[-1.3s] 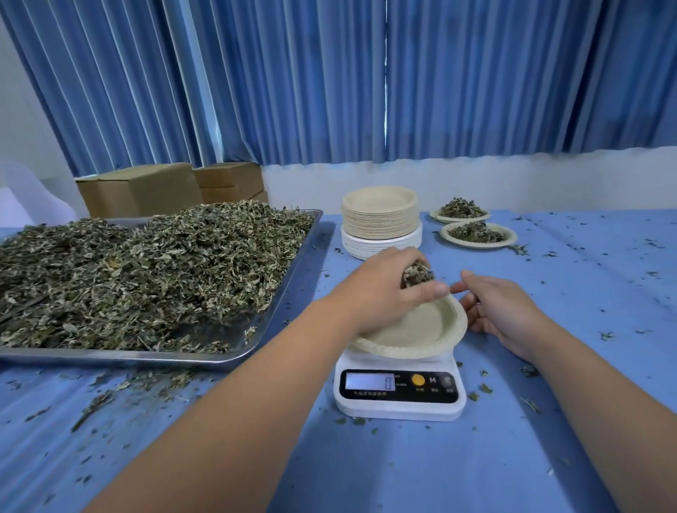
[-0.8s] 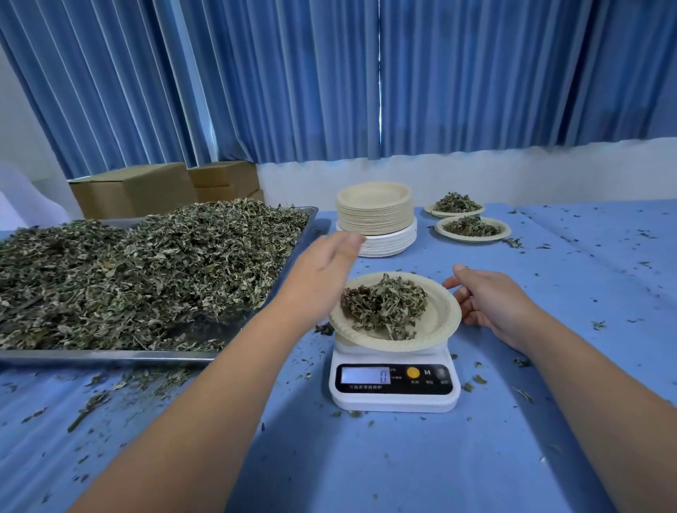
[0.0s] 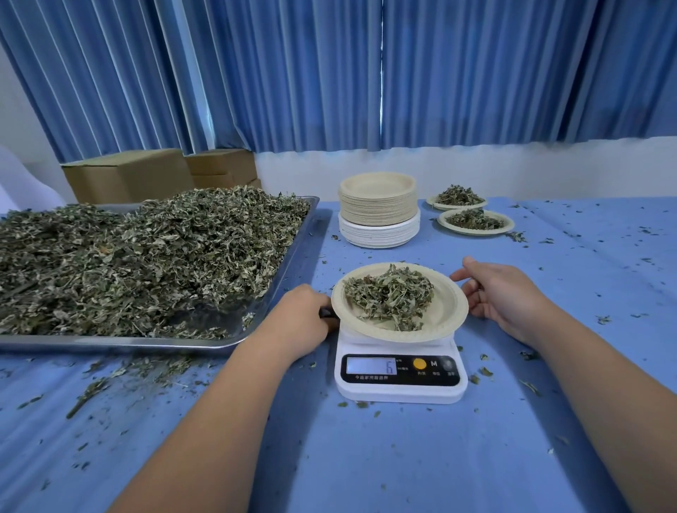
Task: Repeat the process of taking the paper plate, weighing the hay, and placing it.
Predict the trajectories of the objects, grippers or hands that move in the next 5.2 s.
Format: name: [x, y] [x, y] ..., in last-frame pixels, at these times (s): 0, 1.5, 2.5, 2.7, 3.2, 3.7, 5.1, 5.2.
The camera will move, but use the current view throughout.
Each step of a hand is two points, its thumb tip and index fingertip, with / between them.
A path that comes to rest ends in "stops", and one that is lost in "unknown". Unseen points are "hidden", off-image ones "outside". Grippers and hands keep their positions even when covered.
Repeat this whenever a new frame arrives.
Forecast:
small pinch of dried hay: hidden hidden [241, 252] [270, 231] [389, 249] hidden hidden hidden
left hand: [331, 319]/[329, 322] [251, 293]/[265, 265] [240, 255]/[251, 253] [274, 234]/[284, 236] [390, 252]/[400, 248] [404, 258]/[407, 244] [319, 273]/[315, 297] [323, 282]/[322, 304]
right hand: [461, 258]/[449, 280] [458, 256]/[447, 278] [458, 261]/[447, 281] [457, 260]/[446, 282] [457, 261]/[446, 281] [457, 260]/[447, 281] [452, 269]/[446, 290] [451, 270]/[444, 289]

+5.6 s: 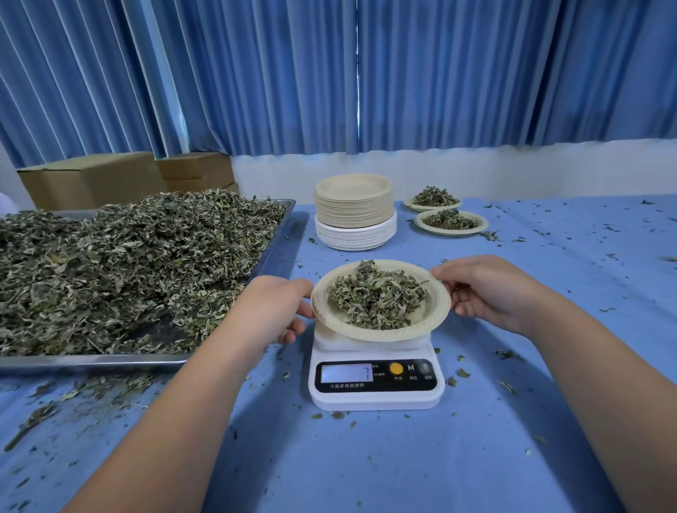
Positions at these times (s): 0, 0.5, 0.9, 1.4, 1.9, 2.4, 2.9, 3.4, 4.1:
beige paper plate: [381, 300] [410, 262] [481, 262] [473, 255] stops
beige paper plate: [353, 187] [353, 187] [353, 187] [353, 187] [353, 187] [353, 187] [348, 181] [353, 181] [367, 303]
handful of dried hay: [376, 297] [406, 257] [477, 257] [470, 250] stops
left hand: [308, 287]/[316, 299] [310, 256]/[324, 252] [304, 263]/[314, 263] [306, 270]/[317, 265] [304, 276]/[317, 279] [305, 280]/[317, 286] [305, 277]/[318, 284] [305, 277]/[317, 282] [287, 269]/[311, 286]
right hand: [430, 276]/[424, 284] [461, 260]/[449, 256] [523, 274]/[522, 268] [506, 273]/[508, 272] [470, 264]/[467, 266] [369, 197]/[368, 189] [355, 192]/[356, 197] [367, 200]/[362, 204] [417, 320]/[396, 319]

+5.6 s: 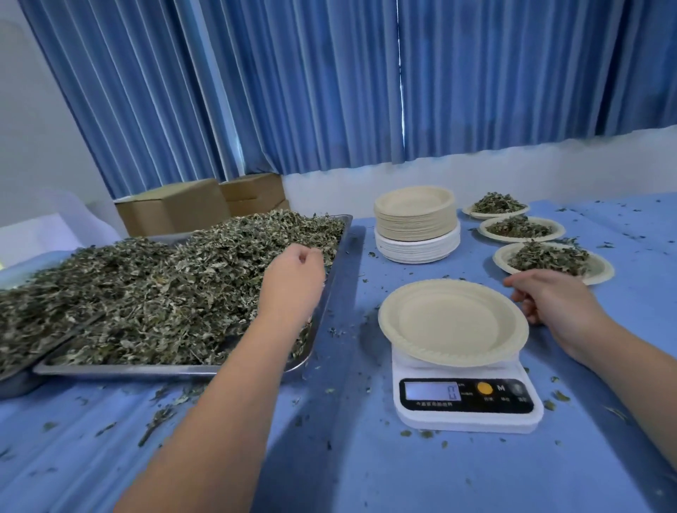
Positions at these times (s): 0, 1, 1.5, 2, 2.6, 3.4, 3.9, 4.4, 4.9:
handful of dried hay: hidden hidden hidden hidden [289, 323] [445, 314] stops
left hand: [312, 244]/[318, 256] [326, 286]/[323, 301] [318, 313]/[312, 310] [318, 338]/[300, 367] [308, 311]/[277, 336] [456, 253]/[465, 267] [310, 285]/[314, 264] [302, 301]/[296, 272] [292, 285]/[293, 287]
right hand: [514, 280]/[501, 285] [510, 281]/[499, 286] [510, 283]/[499, 290] [509, 284]/[498, 291] [510, 284]/[499, 291] [510, 283]/[499, 290] [501, 292]/[494, 302] [502, 287]/[495, 296] [504, 288]/[494, 298]

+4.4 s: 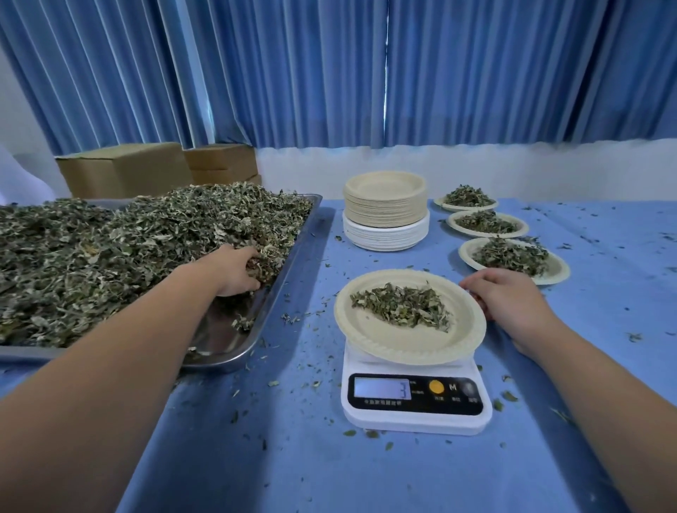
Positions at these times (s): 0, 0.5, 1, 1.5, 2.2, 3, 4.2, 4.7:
beige paper plate: [410, 316] [410, 316] [410, 316] [410, 316] [410, 316] [410, 316] [411, 312] [420, 283]
handful of dried hay: [403, 306] [403, 306] [403, 306] [403, 306] [403, 306] [403, 306] [407, 309] [417, 281]
handful of dried hay: hidden hidden [219, 266] [228, 222] [418, 323] hidden hidden hidden
left hand: [258, 283]/[255, 252] [246, 266]/[247, 268] [231, 272]/[229, 272] [257, 209]/[251, 236] [456, 274]/[452, 275] [323, 271]/[334, 279] [341, 305]/[356, 300] [341, 270]/[343, 255]
right hand: [465, 282]/[457, 291] [467, 283]/[456, 293] [467, 283]/[456, 293] [463, 284]/[454, 294] [463, 284]/[455, 293] [470, 282]/[457, 289] [462, 287]/[449, 294] [472, 291]/[452, 275]

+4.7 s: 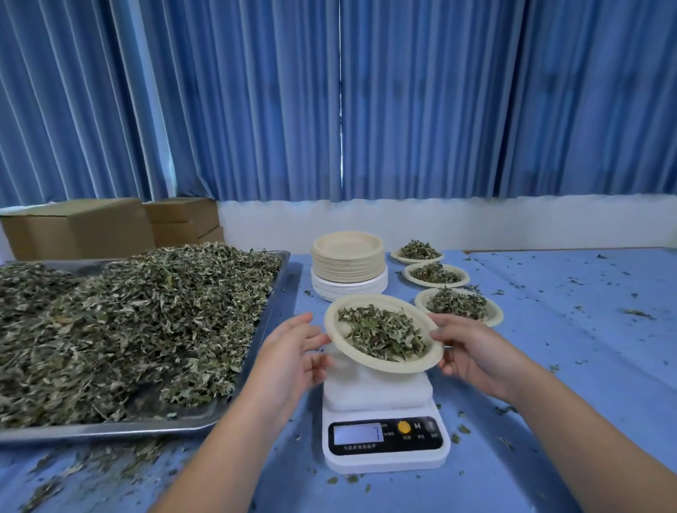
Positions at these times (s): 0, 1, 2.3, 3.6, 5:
beige paper plate: [384, 333] [527, 367] stops
beige paper plate: [347, 245] [347, 245] [347, 245] [346, 248] [381, 364]
handful of dried hay: [382, 331] [531, 367] stops
left hand: [317, 327]/[318, 312] [496, 374]/[497, 363] [313, 344]/[323, 337] [311, 338]/[319, 329] [303, 330]/[313, 346]
right hand: [427, 338]/[410, 325] [580, 371]/[562, 364] [381, 290]/[379, 298] [375, 262]/[364, 261] [425, 314]/[422, 334]

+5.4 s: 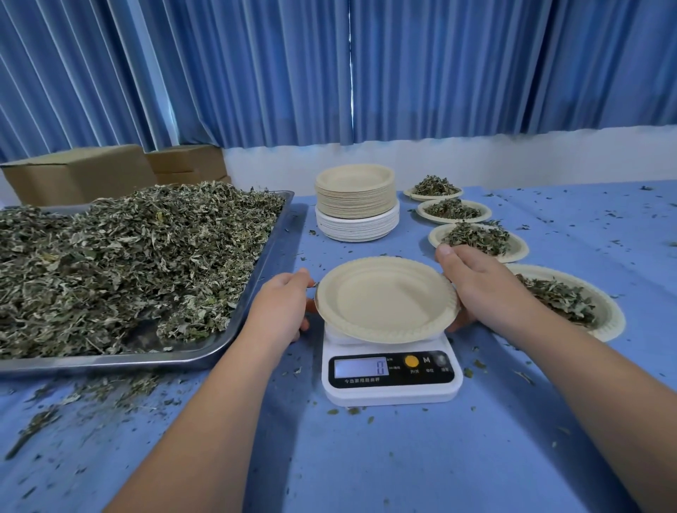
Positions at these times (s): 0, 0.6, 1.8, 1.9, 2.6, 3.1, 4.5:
handful of dried hay: hidden hidden [221, 319] [217, 320] [237, 251] [397, 277] [386, 301]
left hand: [301, 266]/[314, 281] [294, 250]/[301, 251] [245, 313]/[231, 339] [247, 319]/[217, 342] [259, 221]/[250, 246] [426, 268]/[407, 262] [257, 267]/[256, 278]

